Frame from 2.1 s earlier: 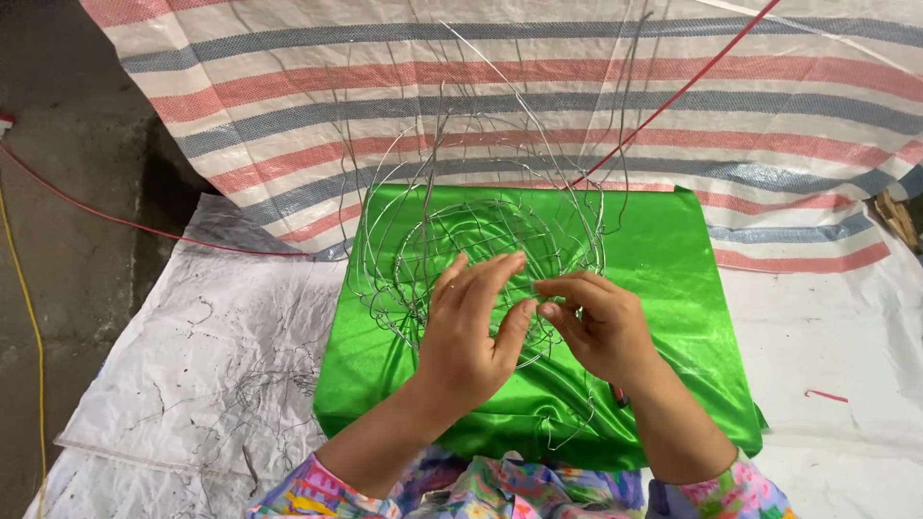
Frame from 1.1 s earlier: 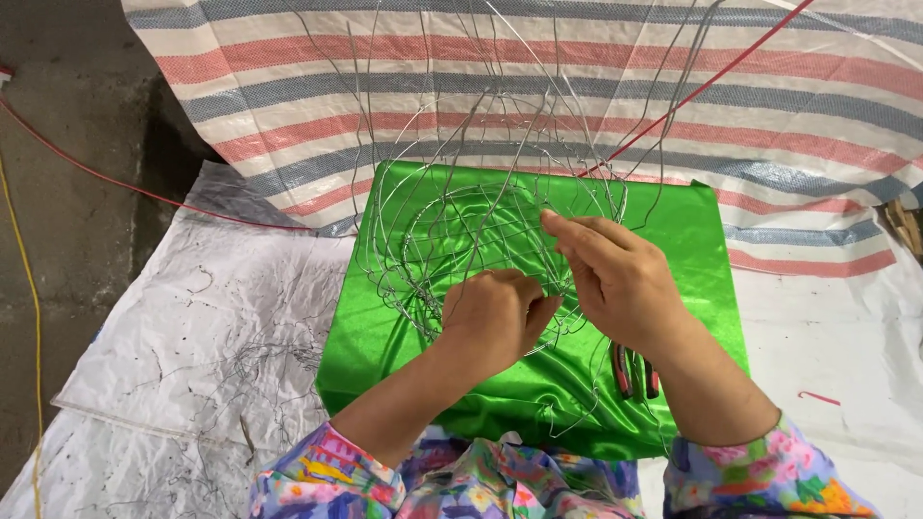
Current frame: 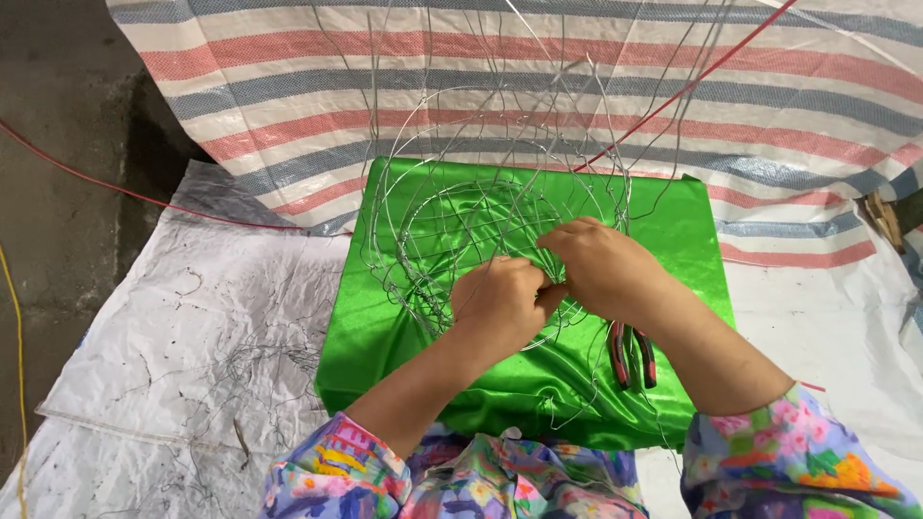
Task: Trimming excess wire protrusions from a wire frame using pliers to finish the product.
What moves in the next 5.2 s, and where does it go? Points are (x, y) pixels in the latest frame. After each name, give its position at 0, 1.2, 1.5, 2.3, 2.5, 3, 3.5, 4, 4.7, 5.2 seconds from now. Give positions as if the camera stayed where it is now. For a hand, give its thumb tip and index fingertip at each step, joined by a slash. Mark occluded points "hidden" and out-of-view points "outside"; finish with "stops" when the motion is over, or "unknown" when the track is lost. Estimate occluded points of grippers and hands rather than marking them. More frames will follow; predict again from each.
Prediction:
silver wire basket frame: (495, 231) (494, 223) (500, 225) (509, 231) (511, 230) (508, 229) (504, 227) (519, 231) (513, 237) (502, 240)
left hand: (558, 288)/(533, 303) (562, 292)/(543, 302) (562, 292)/(543, 301) (560, 288)/(538, 307) (563, 292)/(539, 307) (561, 291)/(541, 308) (561, 288)/(541, 304) (578, 287)/(556, 298) (597, 300)/(563, 296) (577, 284)/(557, 289)
right hand: (571, 268)/(543, 250) (531, 273)/(522, 262) (546, 261)/(542, 268) (562, 257)/(552, 265) (572, 266)/(551, 265) (581, 252)/(569, 248) (583, 284)/(565, 264) (645, 325)/(632, 330) (634, 252)/(588, 240) (568, 292)/(568, 286)

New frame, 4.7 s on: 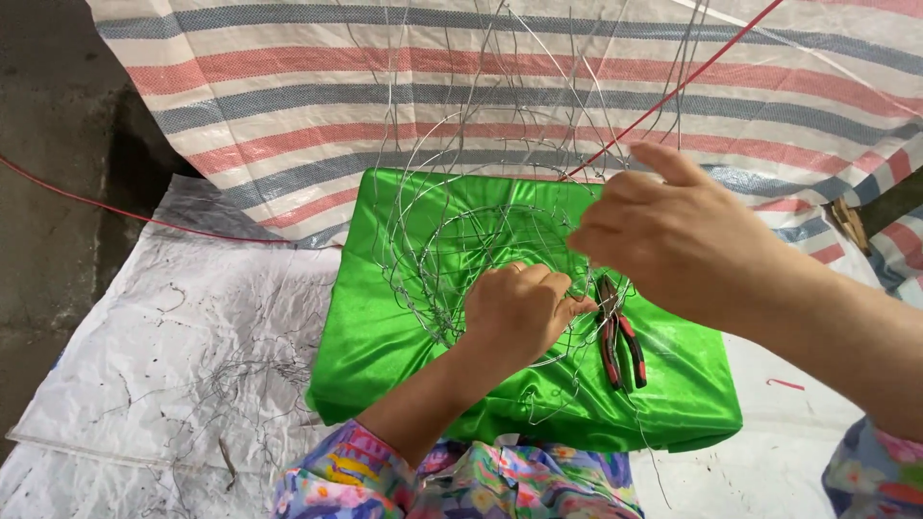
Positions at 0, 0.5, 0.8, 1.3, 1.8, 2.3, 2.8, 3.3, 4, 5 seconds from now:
silver wire basket frame: (505, 242) (494, 245) (497, 248) (501, 248) (501, 246) (504, 247) (519, 238) (524, 234) (507, 253) (503, 231)
left hand: (585, 301)/(552, 299) (565, 287)/(545, 292) (569, 290)/(549, 301) (562, 296)/(549, 307) (564, 299)/(545, 315) (572, 305)/(548, 316) (592, 383)/(573, 309) (418, 396)/(424, 376) (385, 291)/(387, 261) (403, 293)/(398, 252)
right hand: (620, 254)/(576, 244) (558, 295)/(558, 289) (562, 273)/(561, 270) (550, 268)/(549, 265) (545, 276)/(540, 273) (562, 280)/(562, 243) (665, 284)/(670, 267) (598, 297)/(631, 251) (638, 314)/(650, 280) (647, 258)/(627, 256)

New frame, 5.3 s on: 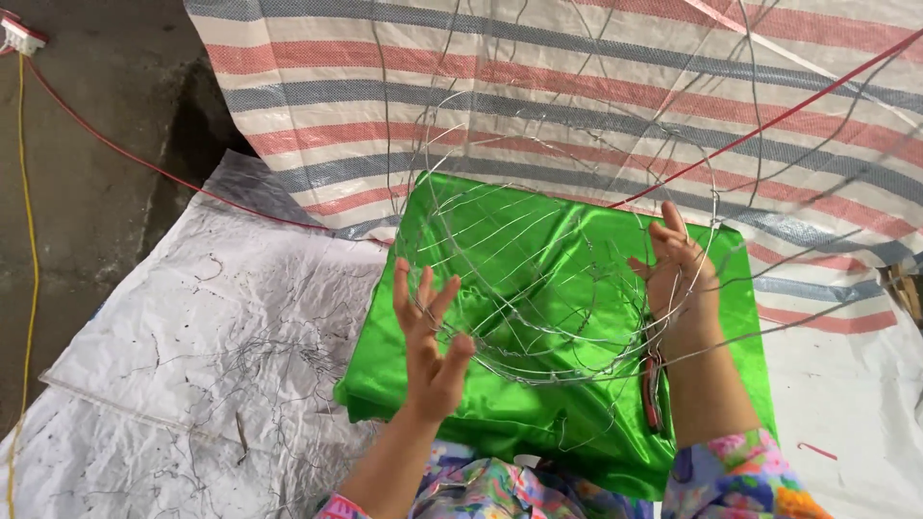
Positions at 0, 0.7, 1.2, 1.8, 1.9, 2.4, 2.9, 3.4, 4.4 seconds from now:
silver wire basket frame: (555, 245) (537, 260) (539, 259) (570, 258) (578, 259) (567, 262) (563, 262) (555, 267) (555, 261)
left hand: (476, 336)/(459, 279) (531, 419)/(520, 370) (568, 379)/(532, 299) (573, 349)/(544, 339) (573, 345)/(544, 335) (577, 333)/(547, 330) (576, 350)/(552, 335) (571, 343)/(551, 334) (589, 345)/(557, 331)
right hand: (673, 237)/(655, 232) (634, 200)/(615, 204) (662, 214)/(650, 208) (733, 321)/(719, 320) (755, 350)/(744, 351) (596, 283)/(562, 269) (565, 271)/(562, 240) (561, 277)/(566, 251) (554, 310)/(568, 334)

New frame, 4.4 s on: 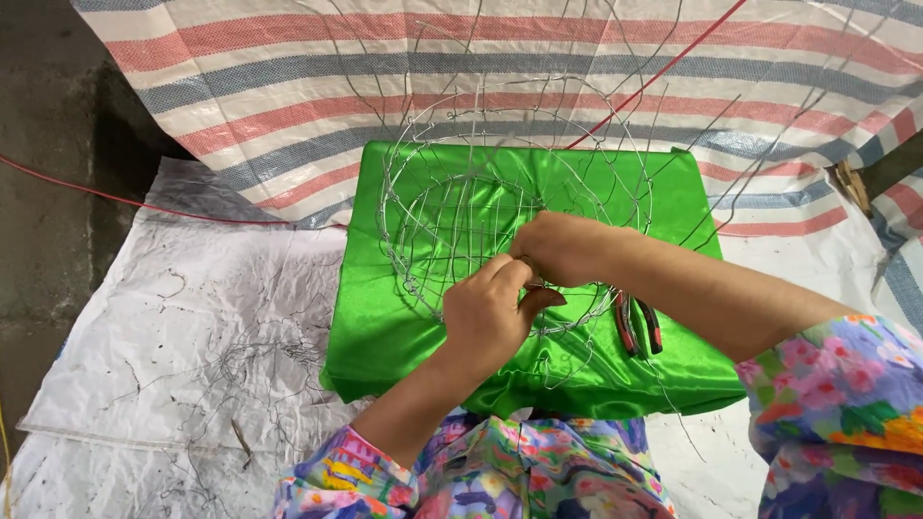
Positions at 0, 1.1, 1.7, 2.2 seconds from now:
left hand: (563, 296)/(530, 288) (521, 302)/(508, 280) (523, 272)/(518, 259) (507, 280)/(514, 272)
right hand: (527, 269)/(544, 289) (526, 252)/(524, 262) (528, 283)/(510, 248) (543, 285)/(515, 261)

